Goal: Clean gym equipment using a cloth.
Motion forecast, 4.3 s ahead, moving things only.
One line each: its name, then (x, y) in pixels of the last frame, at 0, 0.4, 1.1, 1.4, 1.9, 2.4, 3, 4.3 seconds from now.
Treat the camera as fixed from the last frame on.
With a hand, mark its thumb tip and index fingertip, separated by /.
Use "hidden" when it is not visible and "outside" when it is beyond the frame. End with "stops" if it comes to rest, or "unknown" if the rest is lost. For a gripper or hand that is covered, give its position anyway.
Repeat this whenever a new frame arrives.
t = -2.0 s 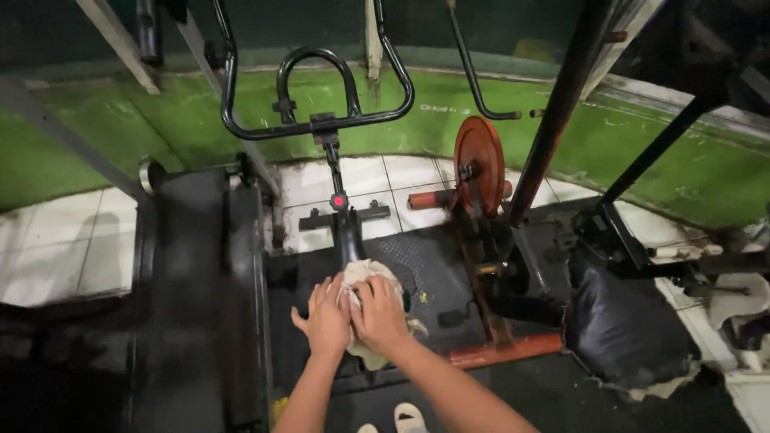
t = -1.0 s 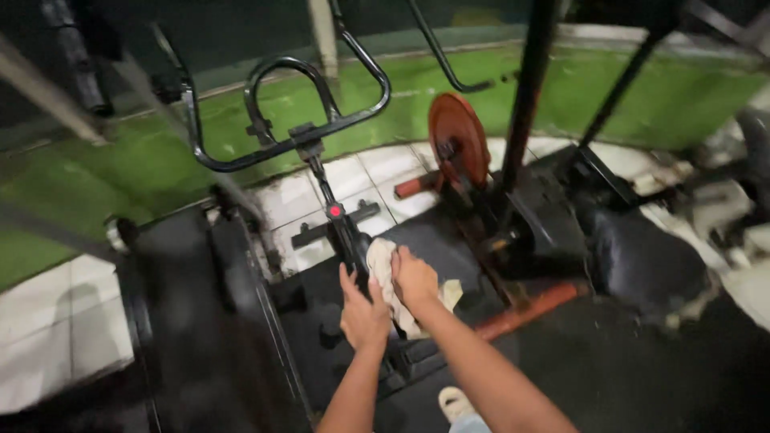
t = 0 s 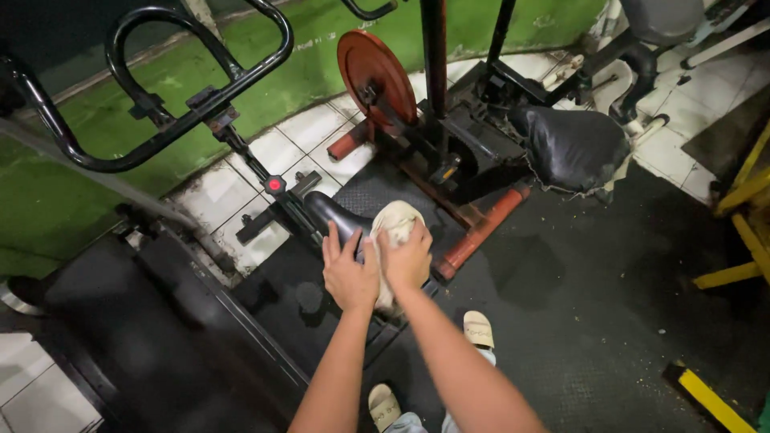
beige cleaning cloth: (392, 243) (405, 242) (406, 295) (442, 334) (476, 313) (398, 328) (394, 327) (378, 288)
left hand: (368, 241)/(360, 231) (374, 244)/(358, 224) (372, 236)/(357, 213) (372, 235)/(359, 214) (371, 236)/(359, 216) (372, 237)/(358, 218) (371, 240)/(359, 220) (345, 308)/(327, 292)
right hand: (381, 229)/(422, 214) (390, 214)/(405, 225) (420, 316)/(420, 280) (439, 317)/(443, 308) (439, 319)/(431, 300) (389, 301)/(387, 302) (392, 295)/(387, 295) (428, 288)/(418, 279)

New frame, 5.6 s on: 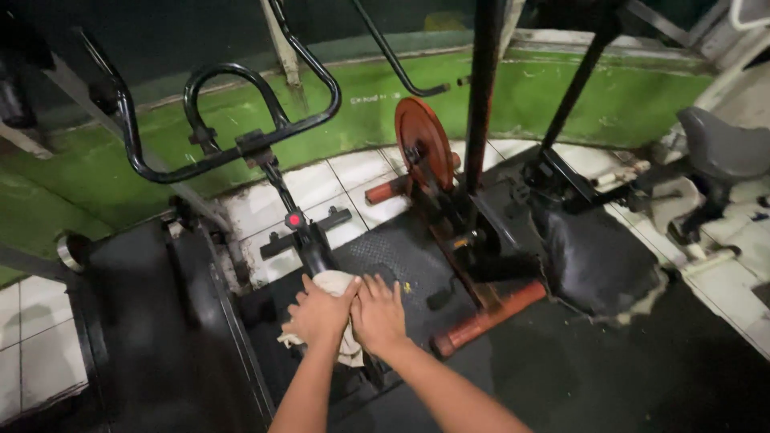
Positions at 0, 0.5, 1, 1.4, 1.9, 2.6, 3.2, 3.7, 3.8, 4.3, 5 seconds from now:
beige cleaning cloth: (330, 315) (330, 300) (328, 288) (337, 309) (339, 313) (335, 315) (343, 310) (327, 343) (318, 354) (328, 347) (344, 335)
left hand: (361, 283)/(301, 278) (344, 272)/(296, 254) (340, 265)/(292, 247) (365, 292)/(300, 269) (365, 302)/(309, 286) (367, 287)/(298, 296) (351, 273)/(305, 279) (353, 331)/(295, 310) (347, 340)/(287, 323) (303, 327)/(319, 332) (357, 296)/(327, 299)
right hand: (355, 299)/(360, 278) (354, 285)/(359, 296) (350, 287)/(352, 270) (361, 335)/(373, 300) (380, 361)/(376, 310) (395, 320)/(384, 291) (372, 348)/(394, 288) (358, 358)/(381, 288) (354, 360)/(378, 290) (347, 333)/(385, 292) (359, 328)/(382, 296)

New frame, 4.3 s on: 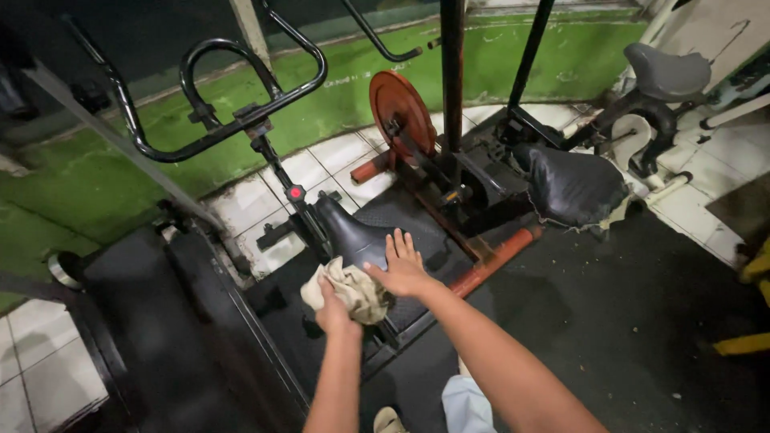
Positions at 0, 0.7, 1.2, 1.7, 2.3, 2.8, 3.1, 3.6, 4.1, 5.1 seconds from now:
beige cleaning cloth: (348, 292) (360, 279) (335, 258) (292, 397) outside (16, 430) outside (33, 157) (55, 126) (39, 119)
left hand: (323, 276)/(336, 282) (367, 241)/(339, 253) (318, 235)/(305, 245) (293, 366)/(286, 354) outside outside outside outside/(6, 167) (34, 127)/(60, 129) (27, 113)/(59, 117)
right hand: (365, 270)/(392, 234) (375, 261)/(391, 234) (352, 282)/(365, 243) (331, 300)/(339, 261) outside outside/(11, 415) outside (44, 124)/(72, 124) (23, 116)/(58, 100) outside/(5, 51)

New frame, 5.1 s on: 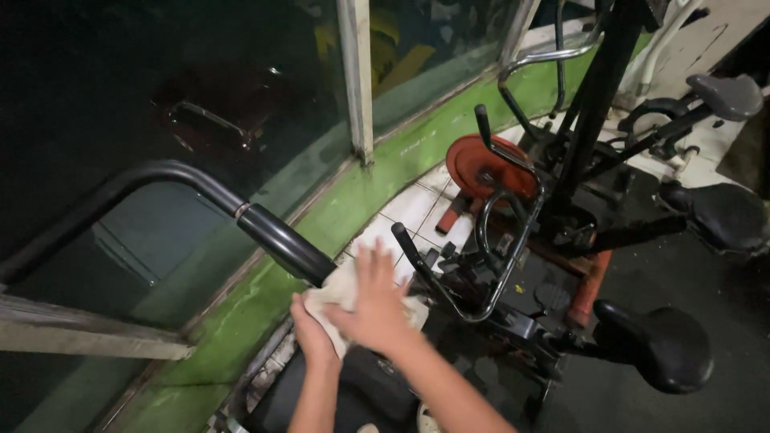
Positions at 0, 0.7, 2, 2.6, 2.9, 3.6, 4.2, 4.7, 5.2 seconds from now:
beige cleaning cloth: (355, 303) (418, 317) (289, 269) (260, 251) (216, 225) (112, 239) (212, 199) (192, 190) (67, 260)
left hand: (295, 296)/(317, 285) (338, 324)/(343, 321) (228, 294)/(232, 288) (265, 248)/(268, 248) (221, 212)/(228, 212) (70, 249)/(104, 223) (221, 191)/(226, 190) (174, 172)/(184, 176) (29, 273)/(42, 257)
right hand: (332, 310)/(356, 247) (404, 309)/(417, 280) (330, 238)/(322, 203) (257, 252)/(273, 239) (221, 222)/(234, 211) (94, 257)/(94, 218) (225, 208)/(247, 198) (236, 213)/(254, 191) (226, 225)/(242, 195)

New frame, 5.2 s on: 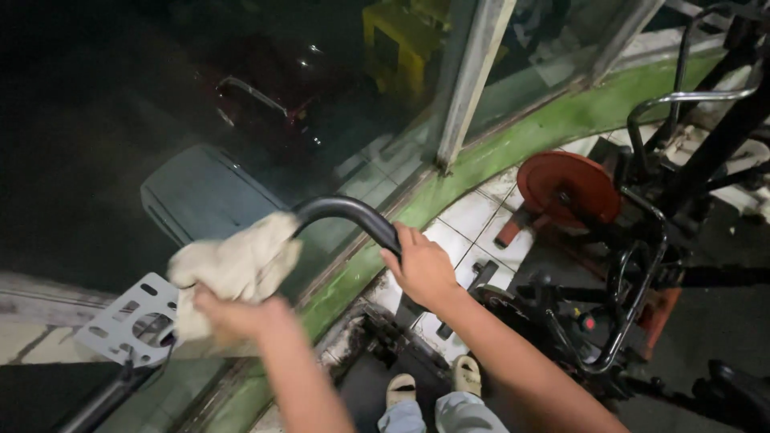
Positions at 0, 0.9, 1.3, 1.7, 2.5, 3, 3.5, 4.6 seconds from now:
beige cleaning cloth: (233, 271) (317, 336) (151, 356) (166, 351) (137, 332) (166, 296) (124, 331) outside
left hand: (206, 282)/(211, 265) (309, 340)/(291, 326) (182, 304)/(90, 327) (189, 279)/(98, 269) (167, 279)/(103, 257) (170, 219)/(153, 242) (83, 338)/(49, 341) (69, 366)/(76, 393)
right hand: (383, 253)/(399, 222) (395, 258)/(408, 222) (392, 256)/(402, 220) (390, 259)/(398, 222) (165, 291)/(158, 244) (161, 274)/(172, 202) (176, 280)/(178, 232) (188, 298)/(208, 262)

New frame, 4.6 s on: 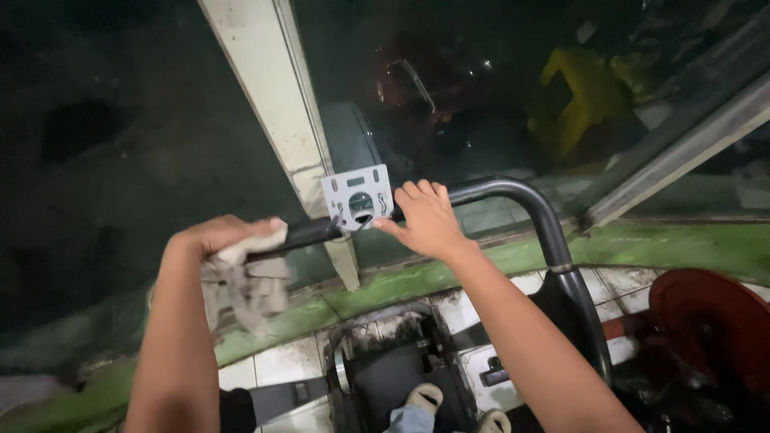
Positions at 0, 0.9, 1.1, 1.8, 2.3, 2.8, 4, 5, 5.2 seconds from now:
beige cleaning cloth: (241, 279) (230, 261) (228, 262) (238, 267) (239, 259) (243, 258) (225, 251) (181, 283) (179, 318)
left hand: (270, 224)/(256, 245) (317, 241)/(309, 217) (301, 246)/(292, 220) (295, 271)/(300, 254) (317, 263)/(296, 221) (328, 255)/(305, 211) (305, 221)/(304, 211) (235, 282)/(218, 260) (194, 313)/(194, 307)
right hand: (376, 221)/(399, 204) (378, 225)/(400, 205) (379, 227)/(399, 205) (373, 230)/(394, 213) (361, 277)/(364, 256) (326, 250)/(320, 252) (372, 218)/(378, 188) (366, 228)/(368, 195) (364, 229)/(372, 195)

